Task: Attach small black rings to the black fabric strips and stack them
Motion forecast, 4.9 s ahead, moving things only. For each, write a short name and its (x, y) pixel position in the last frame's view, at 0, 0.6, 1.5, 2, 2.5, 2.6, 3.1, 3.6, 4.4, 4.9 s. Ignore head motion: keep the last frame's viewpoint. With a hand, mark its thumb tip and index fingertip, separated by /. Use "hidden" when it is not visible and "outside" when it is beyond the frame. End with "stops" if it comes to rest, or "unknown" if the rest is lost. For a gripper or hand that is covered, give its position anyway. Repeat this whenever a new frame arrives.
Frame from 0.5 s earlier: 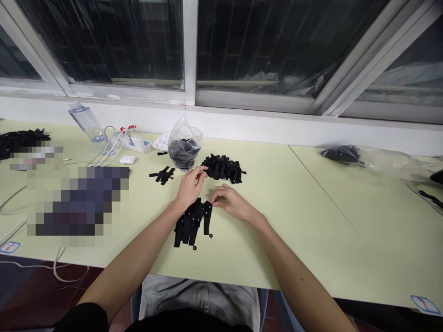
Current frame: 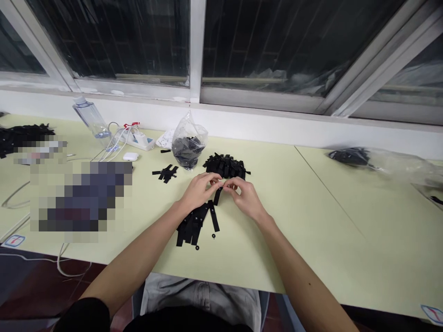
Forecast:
black fabric strip: (217, 196) (218, 183) (221, 182) (222, 183) (221, 183) (221, 183) (219, 187) (218, 190) (217, 192) (218, 194)
left hand: (222, 184)/(224, 182) (220, 185)/(222, 182) (220, 183)/(224, 182) (220, 184)/(225, 183) (220, 184)/(226, 182) (221, 184)/(226, 183) (221, 181)/(226, 182) (220, 185)/(224, 186) (219, 186)/(223, 190) (220, 188)/(223, 192)

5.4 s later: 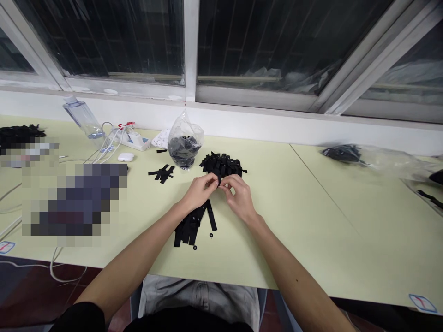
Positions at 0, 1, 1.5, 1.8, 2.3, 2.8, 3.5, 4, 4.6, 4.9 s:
black fabric strip: (219, 182) (216, 193) (204, 176) (205, 178) (217, 180) (217, 183) (219, 185) (217, 184) (212, 190) (216, 188)
small black ring: (219, 185) (220, 194) (216, 193) (216, 193) (216, 193) (216, 193) hidden hidden (216, 180) (220, 179)
left hand: (218, 182)/(220, 186) (222, 195)/(217, 195) (209, 177)/(211, 174) (210, 179)/(215, 178) (216, 184)/(222, 174) (218, 187)/(225, 174) (215, 178)/(218, 169) (216, 192)/(215, 192) (215, 179)/(215, 181) (218, 181)/(220, 181)
right hand: (224, 185)/(221, 188) (222, 190)/(220, 192) (222, 191)/(219, 193) (222, 191)/(221, 193) (222, 183)/(220, 183) (223, 182)/(221, 182) (227, 179)/(228, 177) (223, 183)/(224, 180) (219, 186)/(218, 186) (224, 182)/(222, 183)

